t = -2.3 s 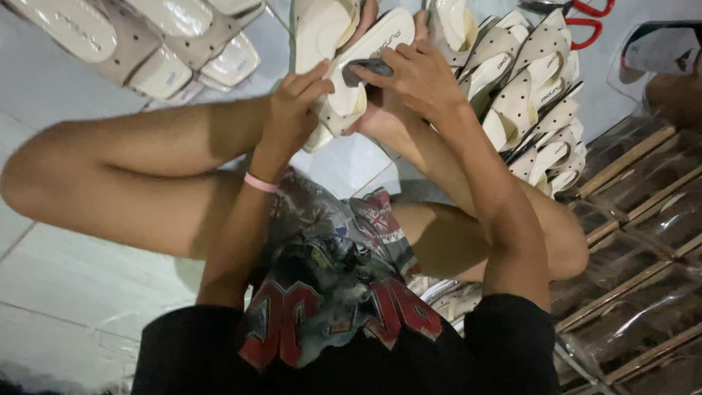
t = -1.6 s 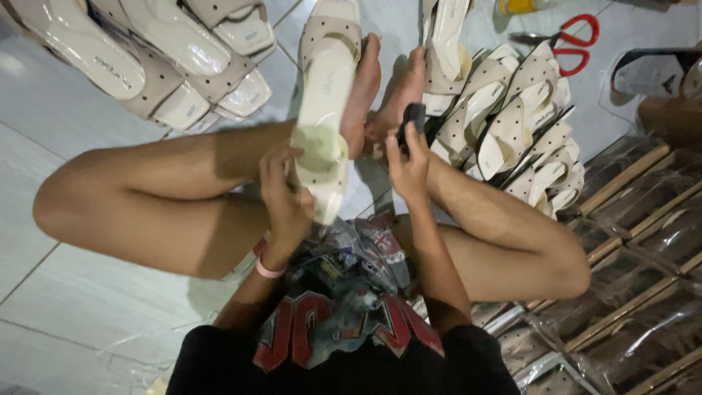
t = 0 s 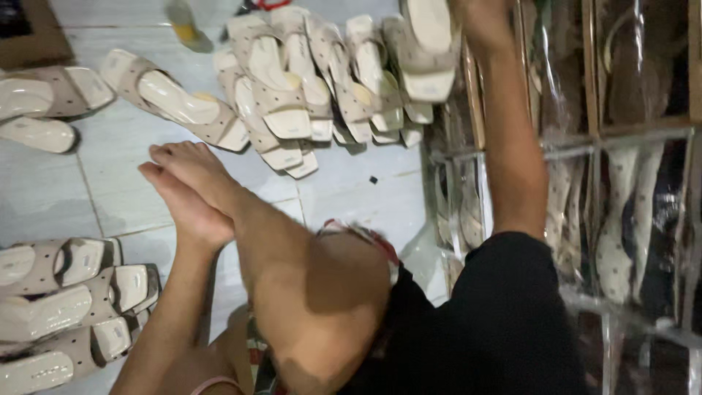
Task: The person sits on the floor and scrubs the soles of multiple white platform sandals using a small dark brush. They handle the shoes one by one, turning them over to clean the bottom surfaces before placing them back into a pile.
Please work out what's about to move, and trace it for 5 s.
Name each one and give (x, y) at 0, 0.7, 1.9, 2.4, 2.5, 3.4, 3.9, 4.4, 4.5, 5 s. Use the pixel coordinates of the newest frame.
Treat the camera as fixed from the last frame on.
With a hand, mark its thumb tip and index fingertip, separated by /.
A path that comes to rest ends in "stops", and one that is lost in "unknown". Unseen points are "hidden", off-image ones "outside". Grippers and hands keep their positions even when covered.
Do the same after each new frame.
clear bottle with green cap and yellow label: (182, 22) (182, 22) (182, 22) (182, 22) outside outside outside outside stops
white polka-dot sandal: (428, 46) (395, 38) stops
white polka-dot sandal: (46, 93) (46, 93) outside outside outside outside outside outside outside outside
white polka-dot sandal: (31, 133) (31, 133) outside outside outside outside stops
left hand: (142, 164)/(176, 158) (76, 131)/(138, 99) outside outside outside (48, 49)/outside (43, 42)/outside (61, 52)/outside (63, 52)/outside (59, 51)/outside
right hand: (437, 14)/outside outside outside outside outside outside outside outside outside outside

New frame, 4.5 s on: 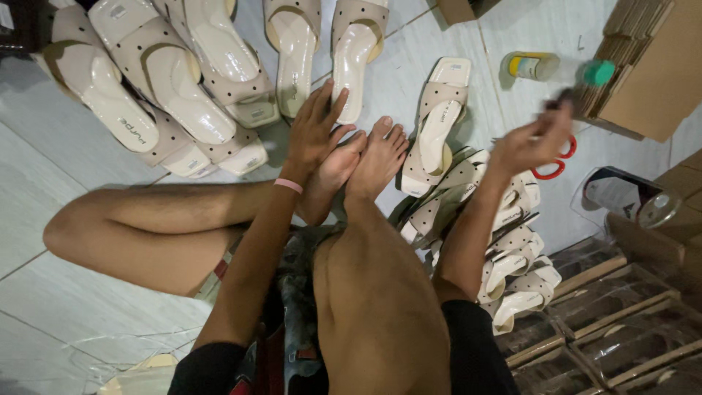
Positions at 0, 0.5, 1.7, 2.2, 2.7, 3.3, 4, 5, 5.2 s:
small dark brush: (559, 101) (362, 76) (358, 47) (352, 48) (346, 67) (310, 59) (302, 48) (313, 85) (305, 44)
white polka-dot sandal: (293, 49) (293, 49) (293, 49) (293, 49) (293, 49) (303, 57) (302, 59) (309, 57) (308, 58)
left hand: (352, 129)/(344, 90) (351, 128)/(348, 93) (348, 128)/(346, 94) (350, 129)/(346, 96) (344, 128)/(344, 96) (325, 127)/(323, 99) (327, 132)/(325, 105) (317, 133)/(330, 112) (317, 133)/(329, 109)
right hand: (538, 113)/(548, 99) (374, 96)/(359, 70) (373, 78)/(371, 44) (374, 82)/(362, 46) (357, 100)/(347, 67) (340, 87)/(318, 56) (326, 67)/(302, 47) (338, 100)/(314, 70) (334, 65)/(306, 44)

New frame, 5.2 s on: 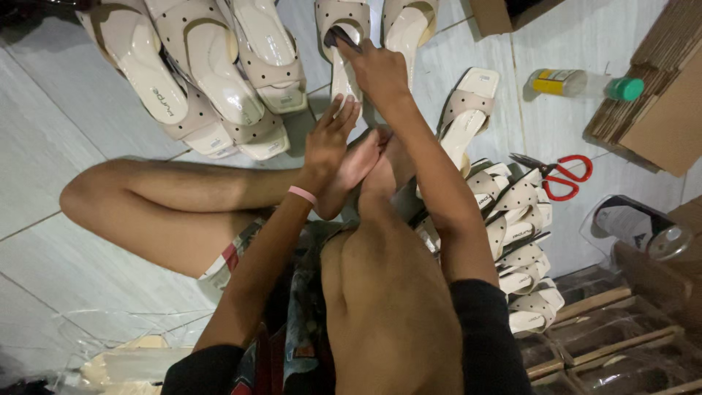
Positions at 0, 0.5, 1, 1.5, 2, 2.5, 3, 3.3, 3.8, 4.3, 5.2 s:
small dark brush: (339, 37) (530, 66) (606, 118) (548, 114) (495, 111) (423, 102) (486, 117) (554, 132) (597, 91) (598, 92) (608, 133)
clear bottle with green cap and yellow label: (585, 84) (585, 84) (585, 84) (585, 84) (585, 84) (585, 84) (585, 84) (585, 84) (585, 84) (573, 72) (634, 90)
white polka-dot sandal: (404, 33) (404, 33) (404, 33) (425, 56) (444, 76) (390, 69) (447, 67) stops
white polka-dot sandal: (344, 50) (362, 34) (363, 40) (354, 61) (368, 61) (356, 36) hidden hidden hidden hidden hidden
white polka-dot sandal: (269, 46) (269, 46) (269, 46) (269, 46) (269, 46) (269, 46) (274, 49) (266, 37) (285, 47) (308, 103) (345, 90)
white polka-dot sandal: hidden hidden hidden hidden hidden hidden hidden hidden hidden (306, 40) (357, 39)
left hand: (341, 127)/(356, 104) (352, 77)/(358, 49) (322, 62)/(286, 21) (362, 100)/(317, 37) (345, 19)/(335, 11) (367, 57)/(354, 19) (304, 54)/(227, 11) (294, 62)/(234, 17) (312, 70)/(248, 33) (330, 115)/(279, 80) (346, 195)/(379, 128)
right hand: (365, 62)/(340, 37) (512, 97)/(516, 76) (582, 103)/(612, 98) unknown

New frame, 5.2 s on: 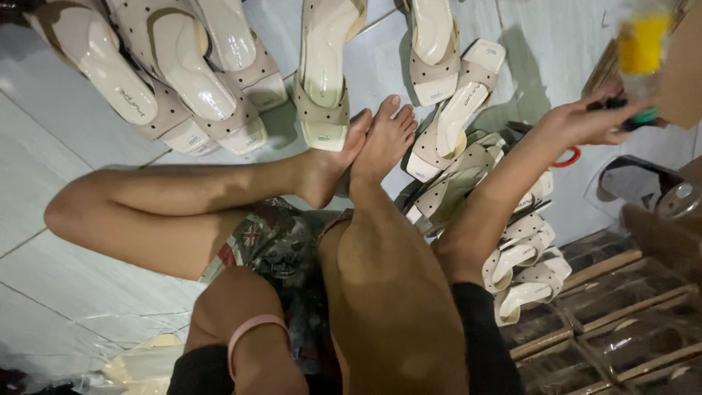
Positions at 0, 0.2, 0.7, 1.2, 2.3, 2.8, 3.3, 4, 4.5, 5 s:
small dark brush: (614, 108) (652, 89) (621, 55) (636, 65) (403, 82) (366, 55) (360, 49) (350, 45) (379, 74) (332, 33)
clear bottle with green cap and yellow label: (643, 60) (633, 39) (596, 29) (601, 33) stops
white polka-dot sandal: (325, 75) (325, 75) (325, 75) (304, 62) (305, 53) stops
white polka-dot sandal: (335, 16) (335, 16) (335, 16) (324, 24) (354, 48) (355, 48) (357, 42) (362, 33) (356, 36) (356, 36)
left hand: (334, 187)/(364, 115) (336, 188)/(365, 122) (344, 186)/(328, 117) (330, 84)/(289, 43) (365, 103)/(355, 61) (358, 103)/(354, 89) (356, 102)/(355, 89) (353, 102)/(352, 94) (341, 102)/(321, 74) (324, 99)/(326, 78)
right hand: (631, 100)/(657, 113) (656, 57)/(686, 79) (621, 40)/(651, 36) (635, 73)/(671, 53) (407, 84)/(410, 64) (379, 78)/(359, 43) (371, 79)/(359, 40) (363, 63)/(358, 20) (389, 94)/(371, 58) (334, 71)/(316, 30)

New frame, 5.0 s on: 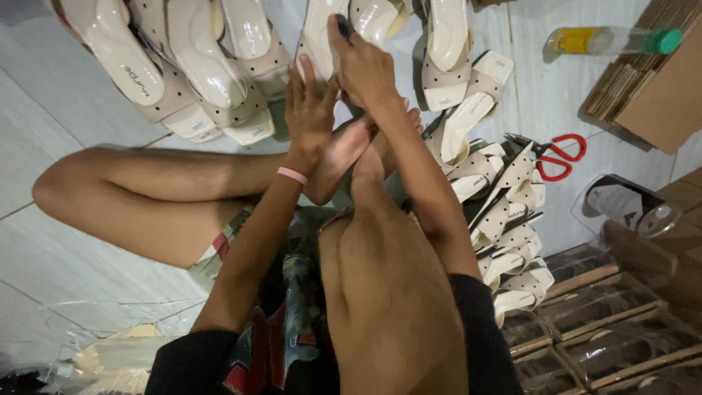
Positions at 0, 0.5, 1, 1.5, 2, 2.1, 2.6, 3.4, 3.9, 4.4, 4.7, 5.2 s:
small dark brush: (343, 26) (325, 19) (331, 27) (331, 31) (336, 22) (325, 47) (333, 41) (338, 23) (336, 23) (366, 3) (448, 36) (477, 61)
white polka-dot sandal: (320, 46) (319, 48) (318, 48) (320, 44) (318, 38) (320, 37) (318, 35) (321, 37) (320, 36) (319, 35) (326, 52) (396, 54)
white polka-dot sandal: (376, 27) (376, 27) (376, 27) (376, 27) (376, 27) (376, 27) (376, 27) (376, 27) (376, 27) (376, 27) (376, 27) (387, 13)
left hand: (331, 93)/(335, 72) (322, 96)/(336, 68) (336, 96)/(335, 68) (335, 96)/(335, 69) (336, 93)/(333, 68) (336, 93)/(333, 68) (327, 98)/(337, 64) (326, 99)/(340, 67) (327, 97)/(339, 68) (346, 119)/(334, 77) (348, 141)/(317, 101) (402, 139)/(396, 108)
right hand: (343, 66)/(328, 23) (339, 54)/(321, 17) (358, 54)/(331, 19) (357, 51)/(325, 20) (355, 52)/(327, 23) (353, 54)/(326, 28) (361, 55)/(325, 41) (353, 51)/(318, 28) (350, 53)/(317, 33) (389, 38)/(358, 7) (448, 50)/(453, 11) (443, 62)/(495, 32)

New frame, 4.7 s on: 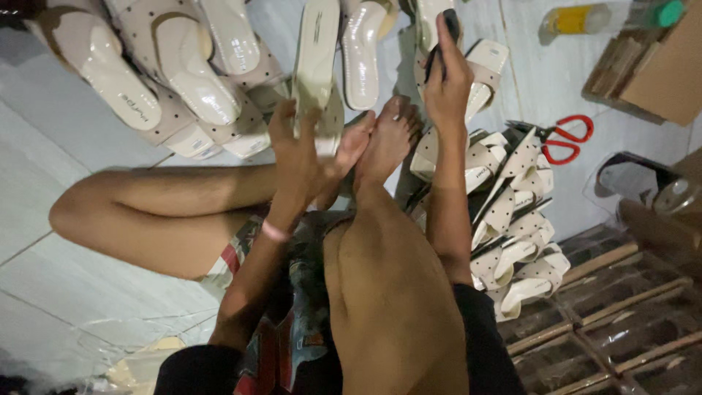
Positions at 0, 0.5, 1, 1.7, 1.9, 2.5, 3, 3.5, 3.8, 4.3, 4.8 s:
small dark brush: (443, 42) (473, 65) (458, 50) (457, 141) (533, 245) (570, 368) (555, 363) (540, 298) (504, 264) (464, 231) (519, 355)
white polka-dot sandal: (434, 33) (434, 33) (426, 59) (459, 132) (539, 254) (590, 375) (579, 365) (586, 366) stops
white polka-dot sandal: (318, 71) (394, 70) (391, 55) (457, 175) (612, 360) (604, 391) (606, 389) (599, 341) stops
white polka-dot sandal: (363, 46) (377, 27) (389, 46) (412, 79) (550, 222) (609, 341) (628, 359) (619, 325) (619, 325) (619, 325) hidden
white polka-dot sandal: (469, 110) (469, 110) (469, 110) (469, 110) (469, 110) (469, 110) (469, 110) (451, 139) (482, 144) (469, 231) (488, 256)
white polka-dot sandal: (485, 64) (485, 64) (485, 64) (485, 64) (485, 64) (485, 64) (485, 64) (464, 87) (485, 82) (486, 156) (522, 197)
white polka-dot sandal: (499, 176) (499, 176) (499, 176) (499, 176) (499, 176) (499, 176) (499, 176) (499, 176) (499, 176) (448, 171) (517, 271)
left hand: (348, 150)/(316, 113) (402, 145)/(394, 115) (392, 100)/(339, 41) (375, 147)/(352, 108) (436, 225)/(427, 181) (532, 332)/(545, 301) (514, 318)/(521, 297) (448, 133)/(421, 99) (461, 133)/(453, 95) (446, 204)/(447, 175) (469, 233)/(465, 197)
right hand: (444, 55)/(447, 18) (440, 67)/(490, 35) (408, 65)/(480, 21) (408, 159)/(480, 119) (477, 254)/(556, 225) (537, 354)/(591, 368) (535, 354)/(580, 361) (515, 284)/(569, 299) (461, 257)/(527, 248) (428, 236)/(465, 223) (496, 335)/(516, 325)

